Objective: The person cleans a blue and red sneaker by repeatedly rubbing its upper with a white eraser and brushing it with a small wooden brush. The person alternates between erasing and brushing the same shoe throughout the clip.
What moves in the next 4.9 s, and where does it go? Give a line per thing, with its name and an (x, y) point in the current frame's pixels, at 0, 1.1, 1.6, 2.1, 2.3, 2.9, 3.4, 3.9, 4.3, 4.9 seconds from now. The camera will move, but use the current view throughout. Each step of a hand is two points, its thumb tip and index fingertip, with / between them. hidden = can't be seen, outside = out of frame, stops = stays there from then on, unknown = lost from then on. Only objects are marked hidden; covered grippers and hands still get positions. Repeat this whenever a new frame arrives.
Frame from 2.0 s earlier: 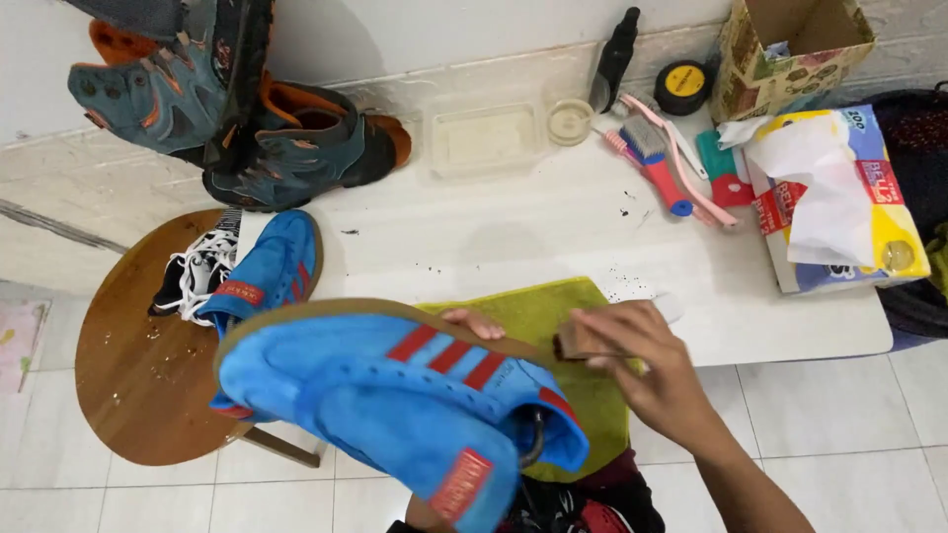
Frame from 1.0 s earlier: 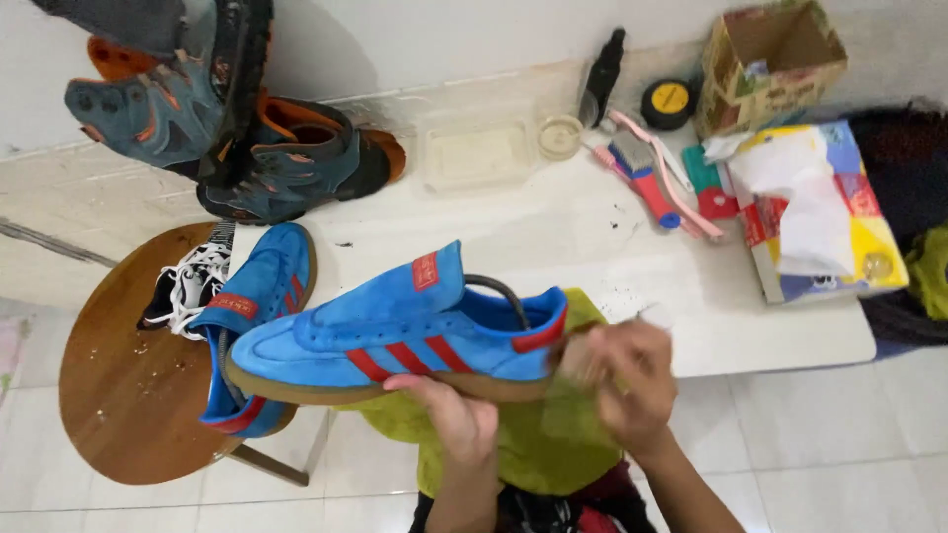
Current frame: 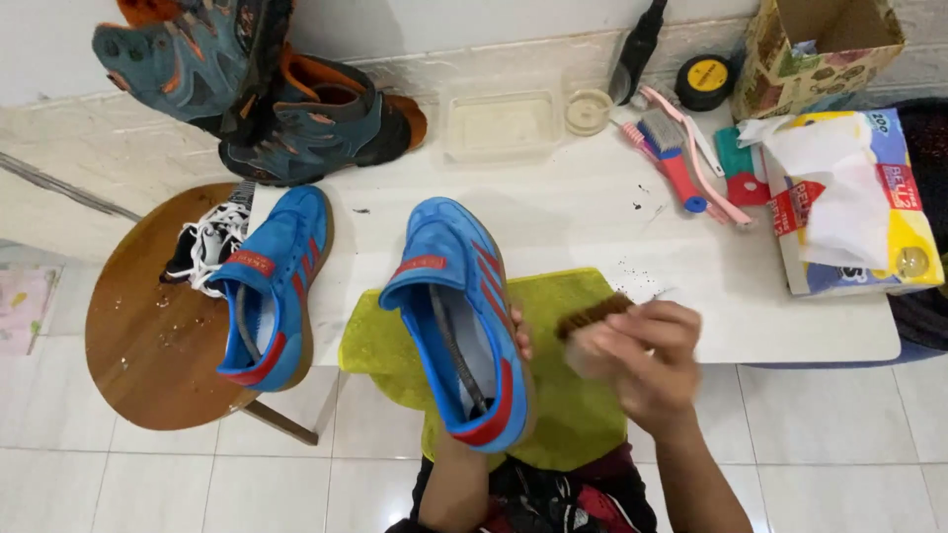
blue sneaker with red stripes: (462, 323) (440, 320) (442, 321) (435, 303) (433, 299) (457, 298) (543, 285) (577, 281) (581, 276) (583, 270)
small wooden brush: (592, 329) (528, 449) (613, 327) (585, 443) (589, 344) (611, 276) (634, 269) stops
white eraser: (670, 298) (670, 298) (670, 298) (670, 298) (670, 298) (664, 303) (660, 308) (650, 362) (653, 367) (642, 360)
left hand: (402, 341)/(466, 287) (422, 295)/(455, 261) (417, 300)/(445, 270) (410, 300)/(449, 257) (409, 301)/(446, 258) (417, 296)/(447, 261) (506, 282)/(499, 233) (547, 273)/(546, 234) (552, 267)/(547, 230) (553, 263)/(548, 227)
right hand: (559, 348)/(576, 354) (544, 475)/(537, 466) (595, 328)/(589, 336) (714, 405)/(704, 392) (596, 370)/(604, 377) (613, 287)/(628, 270) (671, 324)/(654, 289) (647, 360)/(613, 351) (604, 385)/(629, 377) (620, 362)/(600, 354)

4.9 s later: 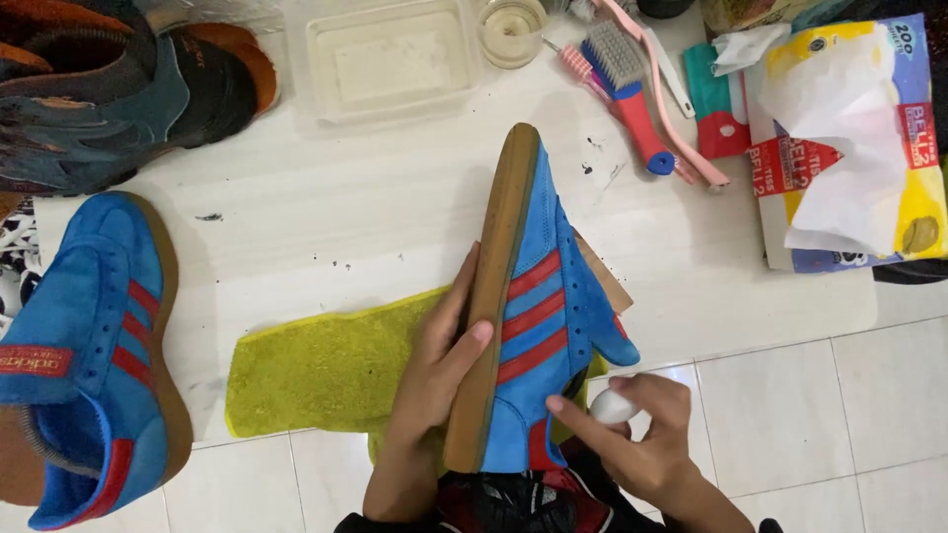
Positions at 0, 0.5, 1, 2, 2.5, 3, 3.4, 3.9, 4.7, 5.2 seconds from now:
blue sneaker with red stripes: (530, 314) (540, 309) (464, 305) (529, 283) (524, 371) (420, 444) (463, 436) (416, 293) (406, 292) (404, 271)
white eraser: (613, 404) (601, 395) (639, 445) hidden hidden hidden (660, 376) (438, 239) (428, 266) (443, 212)
left hand: (487, 317)/(476, 244) (501, 317)/(479, 242) (419, 322)/(435, 280) (405, 446)/(372, 440) (368, 449)/(416, 394) (357, 428)/(376, 350) (458, 448)/(491, 336) (430, 289)/(394, 230) (403, 305)/(384, 246) (404, 297)/(381, 245)
right hand: (585, 395)/(561, 398) (587, 411)/(616, 390) (614, 488)/(617, 473) (554, 362)/(603, 341) (633, 479)/(605, 416) unknown

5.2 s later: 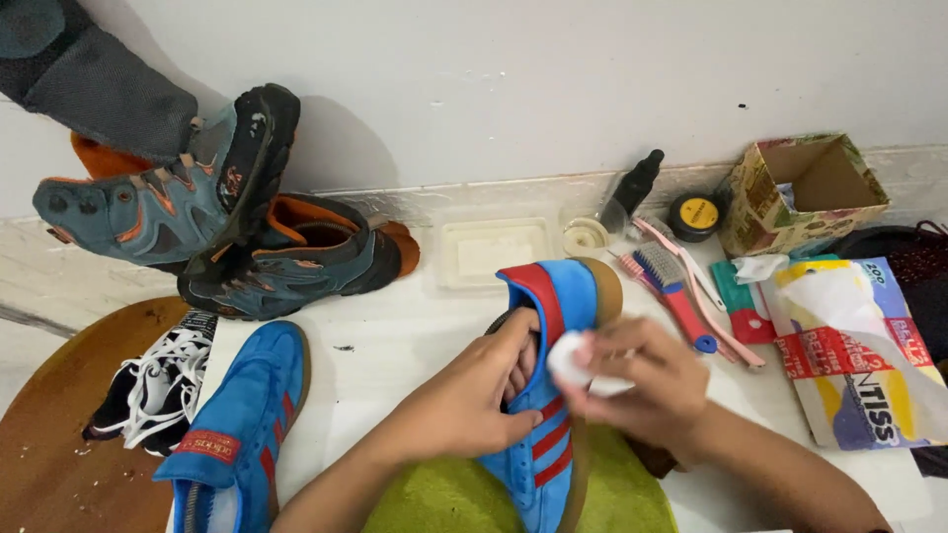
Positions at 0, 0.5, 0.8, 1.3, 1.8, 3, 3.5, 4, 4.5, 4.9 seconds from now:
blue sneaker with red stripes: (542, 397) (549, 400) (548, 394) (549, 399) (545, 407) (552, 366) (558, 368) (552, 390) (544, 397) (536, 393)
white eraser: (570, 358) (576, 353) (575, 350) (575, 352) (565, 382) (560, 397) (561, 395) (590, 339) (574, 370) (559, 390)
left hand: (538, 417)/(529, 376) (540, 415)/(535, 376) (541, 415)/(531, 375) (544, 412)/(536, 370) (546, 411)/(533, 369) (523, 402)/(564, 358) (524, 406)/(557, 362) (522, 406)/(557, 358) (548, 356)/(552, 358) (545, 354)/(541, 352)
right hand: (558, 385)/(578, 362) (554, 398)/(573, 374) (555, 394)/(577, 369) (556, 392)/(574, 366) (555, 400)/(572, 374) (552, 403)/(569, 383) (558, 401)/(577, 378) (573, 362)/(593, 343) (562, 383)/(582, 368) (550, 398)/(565, 387)

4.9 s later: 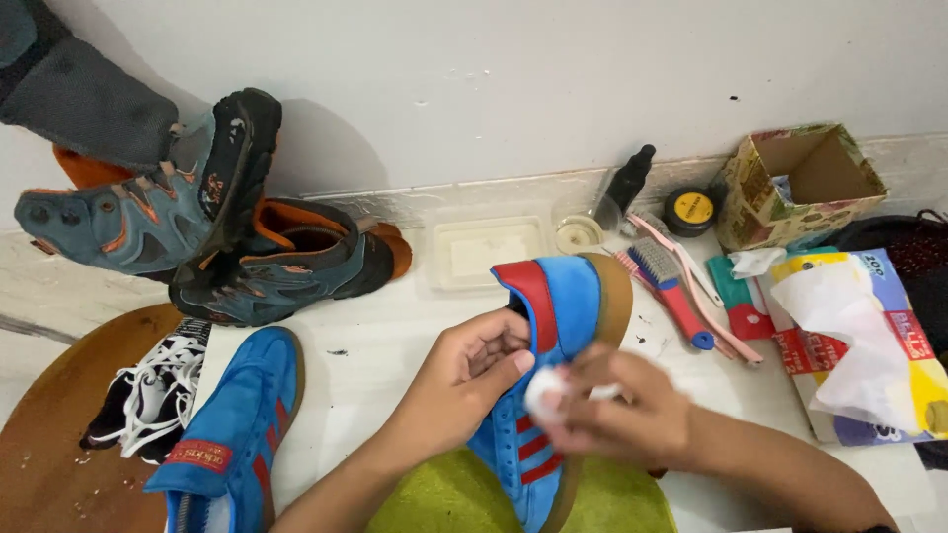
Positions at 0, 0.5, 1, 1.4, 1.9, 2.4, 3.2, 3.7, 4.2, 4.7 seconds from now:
blue sneaker with red stripes: (526, 397) (521, 388) (526, 381) (521, 381) (525, 378) (541, 379) (544, 377) (547, 393) (540, 396) (527, 385)
white eraser: (550, 394) (550, 385) (570, 341) (558, 373) (557, 368) (550, 413) (561, 402) (579, 371) (565, 388) (555, 334)
left hand: (535, 357)/(530, 355) (523, 345)/(519, 354) (513, 341)/(518, 348) (510, 341)/(510, 351) (514, 344)/(510, 357) (525, 362)/(502, 382) (536, 373)/(518, 393) (535, 374)/(514, 392) (536, 372)/(518, 391) (520, 335)/(501, 360)
right hand: (541, 401)/(555, 390) (548, 382)/(562, 362) (547, 380)/(567, 359) (546, 382)/(566, 360) (538, 407)/(550, 387) (547, 425)/(559, 409) (566, 419)/(580, 400) (563, 425)/(582, 405) (551, 424)/(564, 404) (543, 348)/(547, 323)

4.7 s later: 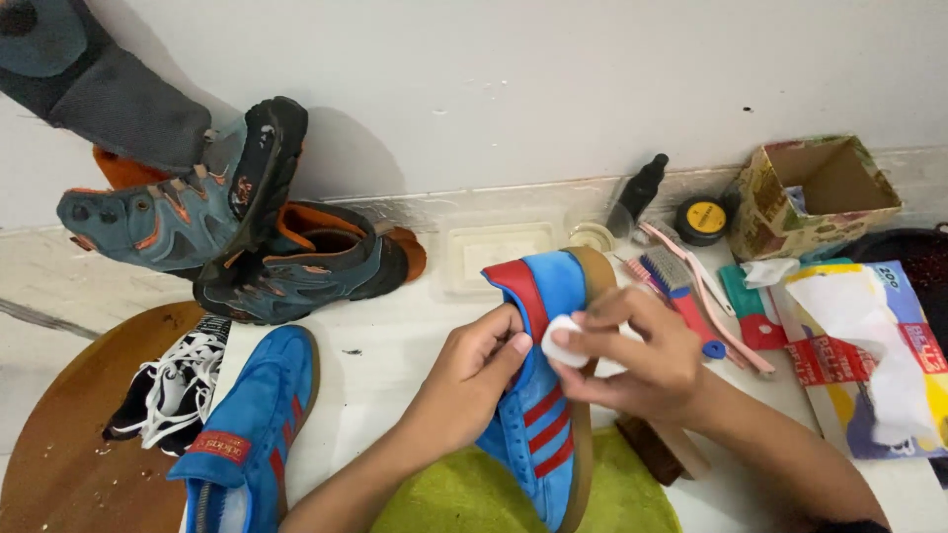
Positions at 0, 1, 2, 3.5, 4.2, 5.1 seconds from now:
white eraser: (566, 339) (562, 385) (547, 410) (553, 398) (575, 364) (560, 393)
left hand: (532, 339)/(513, 362) (539, 354)/(515, 381) (540, 357)/(518, 386) (533, 356)/(510, 384) stops
right hand: (554, 352)/(558, 327) (555, 397)/(567, 381) (545, 434)/(551, 409) (547, 424)/(556, 406) (553, 403)/(569, 391) (549, 429)/(562, 412)

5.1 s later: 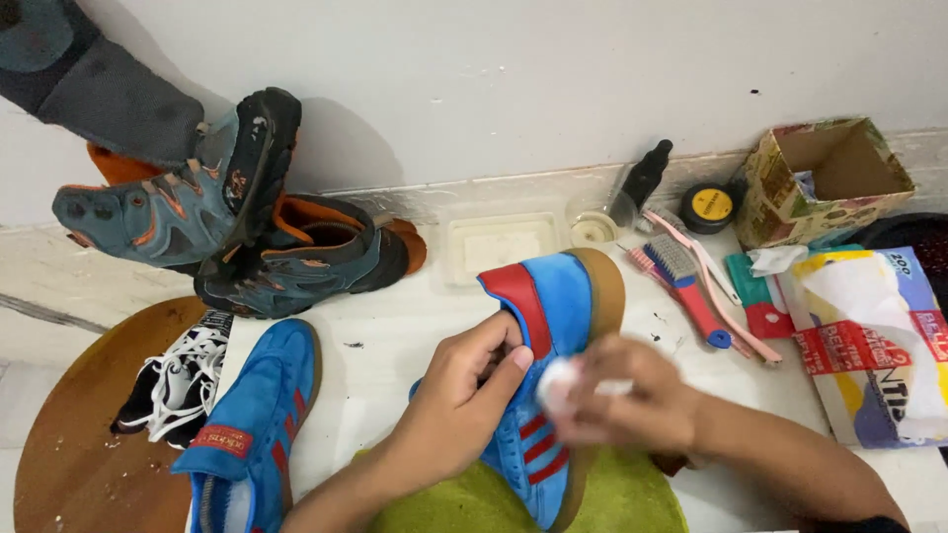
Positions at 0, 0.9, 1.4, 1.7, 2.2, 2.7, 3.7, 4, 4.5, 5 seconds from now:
blue sneaker with red stripes: (530, 385) (529, 363) (534, 362) (536, 364) (536, 374) (538, 357) (540, 419) (542, 414) (535, 402) (541, 406)
white eraser: (560, 385) (575, 337) (536, 406) (536, 416) (566, 359) (552, 388) (557, 374) (556, 357) (553, 361) (608, 323)
left hand: (529, 351)/(507, 379) (512, 326)/(494, 357) (516, 328)/(496, 361) (518, 334)/(491, 366) (529, 346)/(491, 375) (531, 354)/(492, 384) (534, 345)/(501, 385) (535, 327)/(524, 365) (538, 323)/(518, 361) (535, 325)/(509, 364)
right hand: (549, 421)/(562, 404) (557, 351)/(572, 336) (537, 406)/(550, 385) (542, 405)/(554, 389) (552, 411)/(564, 386) (549, 428)/(553, 408) (549, 387)/(559, 365) (544, 377)/(547, 341) (543, 390)/(549, 368) (579, 375)/(594, 336)

